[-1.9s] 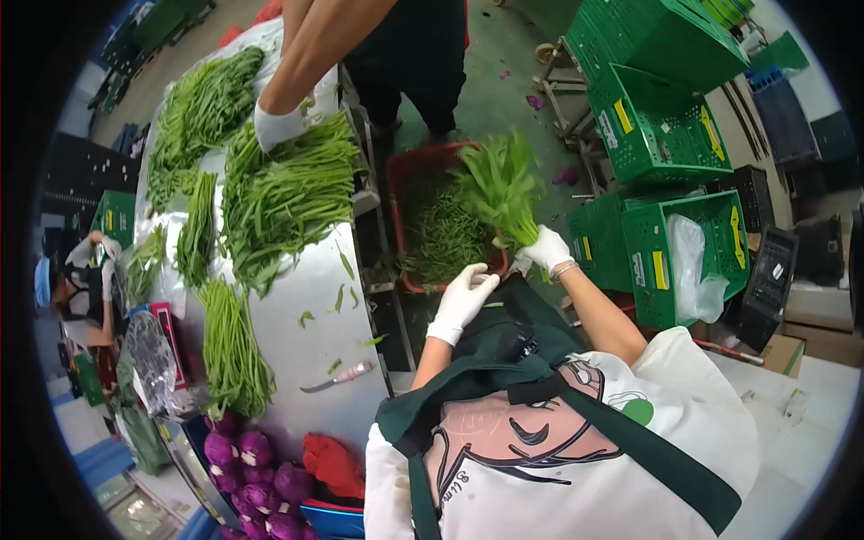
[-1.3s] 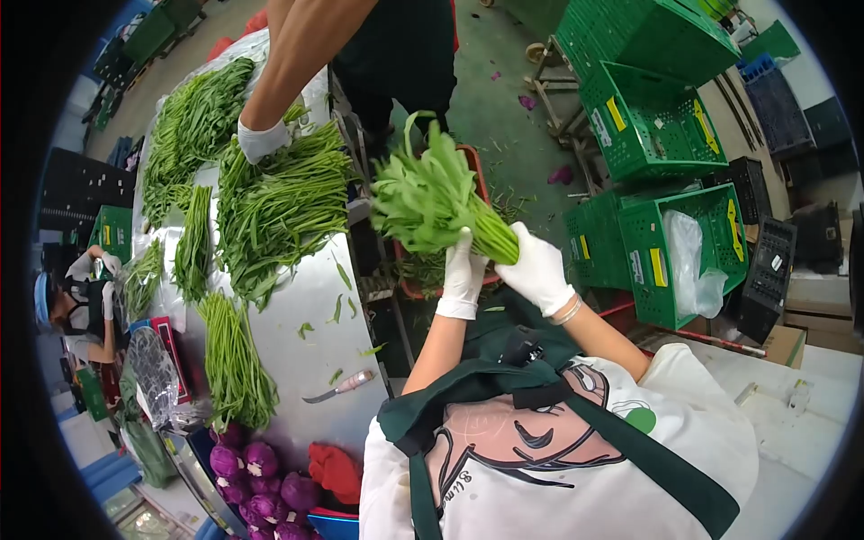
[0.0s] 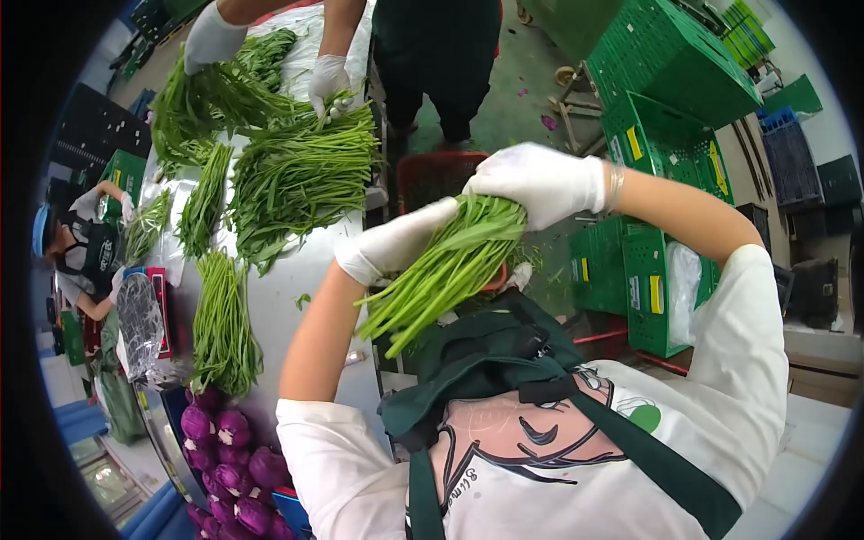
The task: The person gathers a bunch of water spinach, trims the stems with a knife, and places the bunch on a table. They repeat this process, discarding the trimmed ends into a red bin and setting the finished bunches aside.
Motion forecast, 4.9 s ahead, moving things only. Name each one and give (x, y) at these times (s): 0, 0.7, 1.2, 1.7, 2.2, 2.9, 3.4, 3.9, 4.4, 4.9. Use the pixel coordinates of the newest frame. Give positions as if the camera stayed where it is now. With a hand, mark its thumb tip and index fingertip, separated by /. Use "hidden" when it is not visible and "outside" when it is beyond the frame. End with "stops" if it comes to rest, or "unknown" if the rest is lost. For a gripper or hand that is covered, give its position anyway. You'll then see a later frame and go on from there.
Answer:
bunch of water spinach: (459, 256) (487, 147) (530, 135) (545, 162) (572, 190) (573, 148) (575, 173) (569, 196) (558, 185) (547, 182)
left hand: (453, 205)/(482, 224) (368, 185)/(414, 164) (474, 182)/(468, 178) (497, 186)/(484, 173) (528, 246)/(524, 205) (467, 235)/(462, 226) (490, 224)/(477, 213) (514, 231)/(507, 225) (498, 215)/(463, 195) (485, 218)/(475, 197)
right hand: (506, 220)/(477, 196) (561, 128)/(529, 87) (600, 89)/(554, 60) (615, 127)/(580, 97) (617, 162)/(586, 122) (646, 136)/(638, 87) (639, 159)/(626, 118) (625, 172)/(604, 135) (609, 161)/(589, 127) (599, 156)/(572, 118)

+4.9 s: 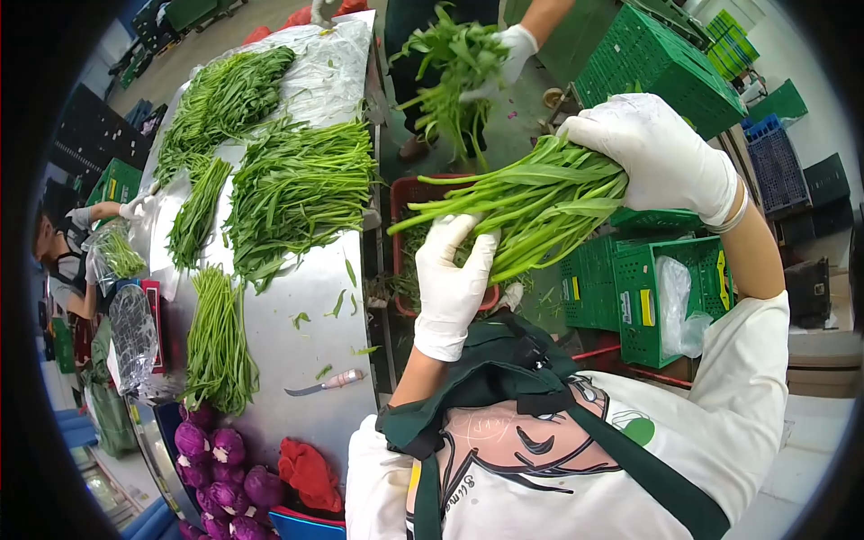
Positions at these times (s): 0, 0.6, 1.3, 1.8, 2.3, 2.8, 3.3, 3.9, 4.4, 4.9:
bunch of water spinach: (547, 200) (558, 180) (531, 213) (535, 247) (560, 216) (553, 214) (552, 216) (558, 224) (568, 245) (586, 211)
left hand: (488, 235)/(478, 215) (443, 228)/(445, 231) (441, 210)/(478, 192) (427, 260)/(452, 250) (410, 280)/(407, 297) (418, 226)/(409, 221) (487, 235)/(484, 213) (507, 261)/(497, 228) (519, 255)/(513, 248) (430, 255)/(421, 244)
right hand: (594, 175)/(570, 141) (610, 162)/(602, 121) (588, 189)/(575, 149) (594, 220)/(573, 187) (621, 190)/(597, 157) (624, 177)/(592, 150) (613, 179)/(582, 154) (613, 193)/(584, 165) (624, 209)/(604, 192) (643, 182)/(627, 158)

